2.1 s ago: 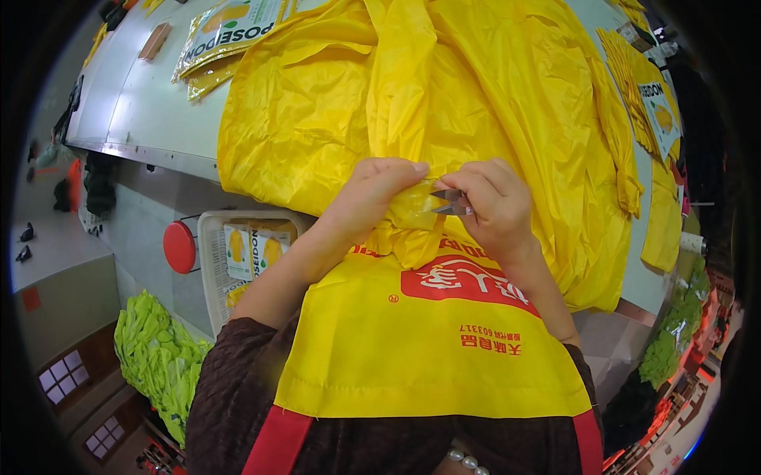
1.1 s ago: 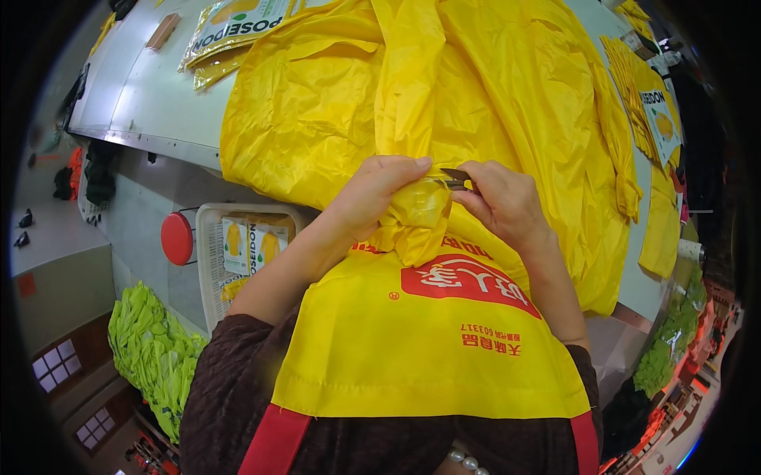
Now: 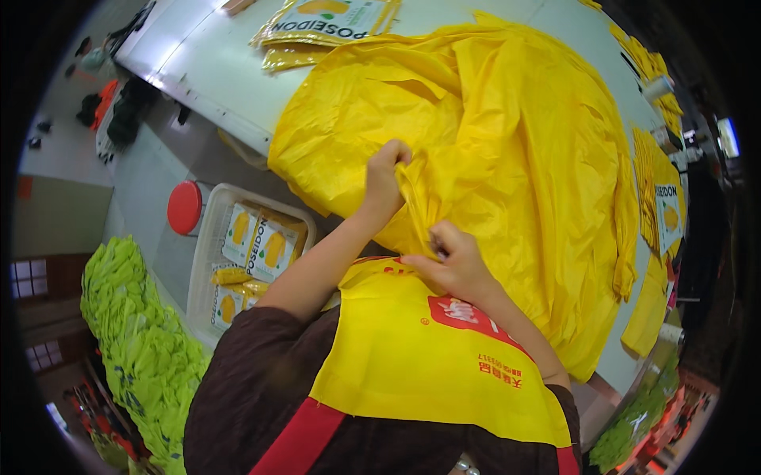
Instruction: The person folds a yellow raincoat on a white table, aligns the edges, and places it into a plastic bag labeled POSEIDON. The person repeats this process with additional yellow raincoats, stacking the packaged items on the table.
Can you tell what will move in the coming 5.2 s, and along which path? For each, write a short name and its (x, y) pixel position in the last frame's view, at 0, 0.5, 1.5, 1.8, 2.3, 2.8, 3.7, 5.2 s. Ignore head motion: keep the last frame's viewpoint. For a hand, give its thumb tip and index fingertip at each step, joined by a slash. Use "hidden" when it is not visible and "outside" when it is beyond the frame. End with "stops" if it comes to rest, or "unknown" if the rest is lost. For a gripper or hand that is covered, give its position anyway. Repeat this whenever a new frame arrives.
yellow raincoat: (482, 160) (449, 159) (455, 163) (475, 180) (530, 197) (512, 197) (538, 202) (531, 180)
small thread snips: (439, 249) (499, 225) (313, 226) (497, 313) (592, 355) (546, 375) (592, 276) (572, 268)
left hand: (421, 174)/(414, 168) (396, 182)/(400, 177) (237, 176)/(248, 172) (223, 150)/(220, 152) (519, 261)/(532, 257) (344, 144)/(336, 146) (561, 278)/(568, 262) (535, 234)/(532, 251)
right hand: (426, 244)/(441, 237) (492, 211)/(502, 214) (307, 248)/(310, 224) (534, 262)/(533, 258) (594, 354)/(591, 357) (550, 374)/(548, 377) (580, 280)/(579, 277) (553, 257)/(558, 251)

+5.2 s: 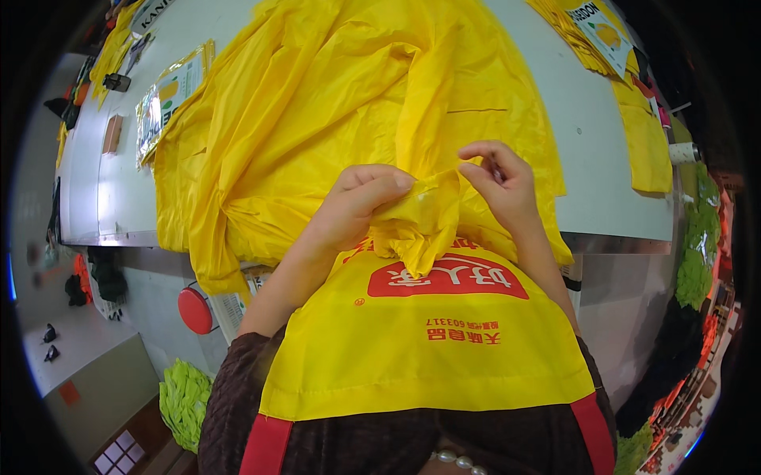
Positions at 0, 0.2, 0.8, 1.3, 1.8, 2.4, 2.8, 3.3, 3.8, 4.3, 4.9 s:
yellow raincoat: (357, 125) (355, 129) (355, 135) (354, 138) (357, 137) (361, 94) (337, 80) (316, 102) (370, 122) (388, 126) (379, 113)
small thread snips: (493, 170) (475, 201) (476, 214) (506, 195) (454, 204) (457, 175) (450, 94) (466, 116) (532, 170) (569, 154) (503, 112)
left hand: (403, 174)/(416, 192) (405, 184)/(420, 198) (422, 192)/(430, 212) (414, 193)/(430, 201) (416, 195)/(432, 199) (383, 231)/(378, 194) (410, 143)/(407, 141) (371, 192)/(370, 192) (94, 196)/(100, 179) (400, 182)/(380, 146) (411, 115)/(406, 94)
right hand: (459, 174)/(464, 163) (441, 204)/(446, 180) (449, 211)/(446, 199) (491, 205)/(496, 183) (456, 220)/(460, 194) (430, 186)/(448, 175) (424, 93)/(444, 96) (458, 122)/(465, 122) (518, 163)/(521, 160) (562, 156)/(565, 161) (501, 119)/(503, 107)

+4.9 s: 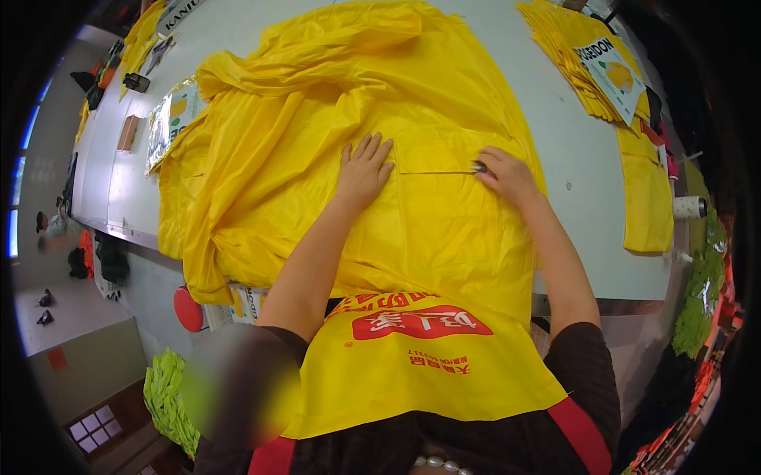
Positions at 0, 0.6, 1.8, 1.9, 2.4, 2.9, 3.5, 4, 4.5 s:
yellow raincoat: (357, 160) (369, 155) (310, 175) (302, 186) (282, 196) (183, 394) (191, 465) (127, 465) (309, 137)
small thread snips: (480, 167) (499, 120) (620, 193) stops
left hand: (389, 163)/(386, 141) (388, 169)/(393, 148) (391, 128)/(382, 81) (381, 152)/(381, 102) (320, 201)/(316, 198) (153, 412)/(146, 410) outside (79, 432)/(71, 418) (234, 151)/(211, 129)
right hand: (481, 173)/(485, 160) (492, 125)/(495, 127) (394, 334)/(383, 326) (401, 356)/(392, 341) outside (199, 332)/(199, 320) (258, 415)/(267, 402) outside (425, 1)/outside

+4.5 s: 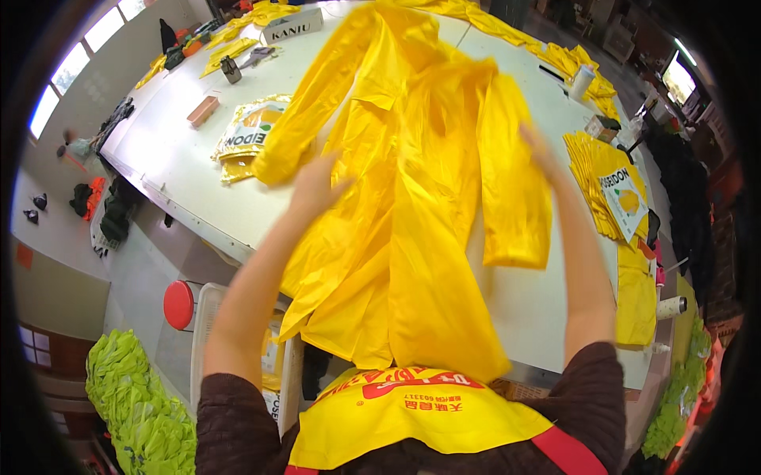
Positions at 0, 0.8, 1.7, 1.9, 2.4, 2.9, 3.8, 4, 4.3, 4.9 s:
yellow raincoat: (410, 196) (420, 233) (421, 189) (418, 186) (401, 186) (419, 212) (423, 221) stops
left hand: (350, 179)/(337, 151) (347, 267)/(333, 243) (385, 206)/(387, 198) (376, 207)/(378, 201) (422, 231)/(426, 223) (384, 261)/(403, 265) (403, 260)/(404, 269) (403, 261)/(405, 267) (401, 260)/(407, 263) (417, 251)/(417, 250)
right hand: (518, 128)/(516, 123) (529, 380)/(535, 374) (540, 240)/(544, 240) (530, 247)/(534, 247) (453, 234)/(447, 239) (424, 243)/(421, 242) (409, 264)/(402, 273) (424, 262)/(439, 257) (404, 271)/(404, 277) (453, 263)/(455, 260)

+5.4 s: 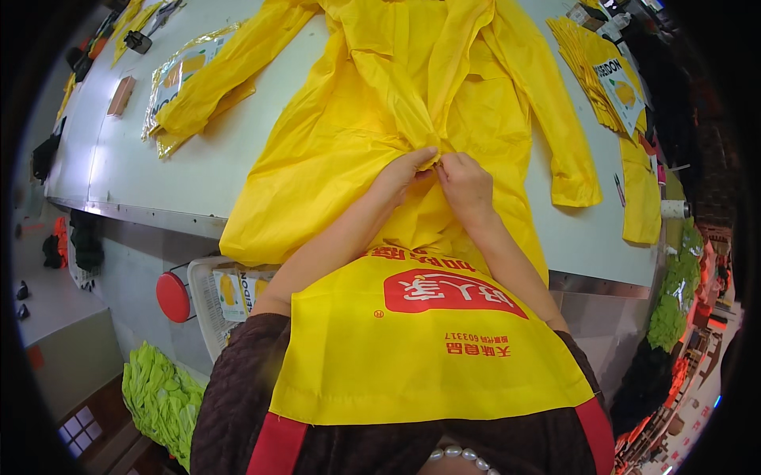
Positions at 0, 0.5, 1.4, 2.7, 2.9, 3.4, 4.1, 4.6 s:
yellow raincoat: (410, 131) (415, 134) (413, 137) (417, 139) (416, 128) (405, 123) (383, 144) (334, 136)
left hand: (431, 149)/(435, 153) (438, 145)/(440, 151) (431, 158)/(432, 158) (428, 172)/(434, 178) (426, 175)/(429, 177) (369, 181)/(349, 172) (244, 131)/(243, 132) (240, 169)/(237, 164)
right hand: (442, 166)/(449, 169) (426, 187)/(418, 199) (451, 176)/(445, 178) (434, 196)/(438, 195) (446, 175)/(449, 174) (550, 154)/(564, 133) (544, 276)/(548, 267) (499, 120)/(516, 105)

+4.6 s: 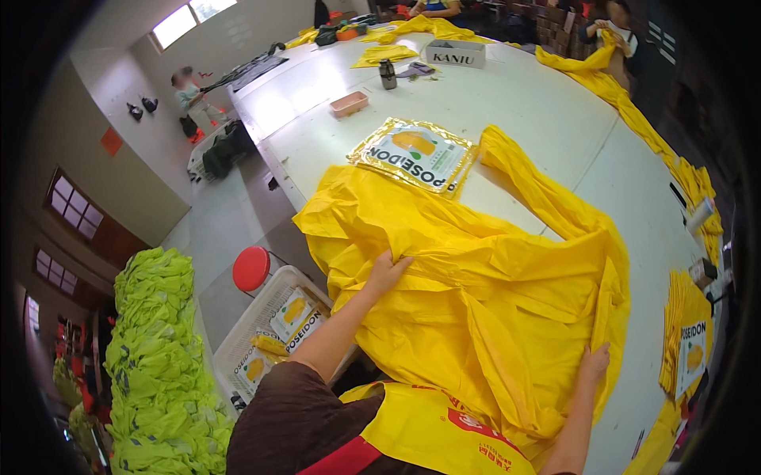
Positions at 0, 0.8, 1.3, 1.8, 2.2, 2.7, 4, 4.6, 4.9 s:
yellow raincoat: (482, 291) (503, 317) (478, 312) (470, 307) (485, 307) (489, 317) (512, 332) (517, 333) (521, 333)
left hand: (410, 259)/(409, 254) (401, 264)/(394, 263) (400, 262)/(403, 257) (400, 262)/(404, 256) (396, 258)/(402, 255) (387, 250)/(392, 245) (392, 244)/(382, 225) (556, 340)/(554, 334) (556, 334)/(553, 330)
right hand: (590, 349)/(608, 343) (636, 339)/(643, 329) (495, 324)/(497, 324) (446, 303)/(452, 305) (433, 289)/(440, 287) (479, 309)/(481, 311) (625, 362)/(631, 355) (609, 357)/(609, 354) (606, 353)/(607, 352)

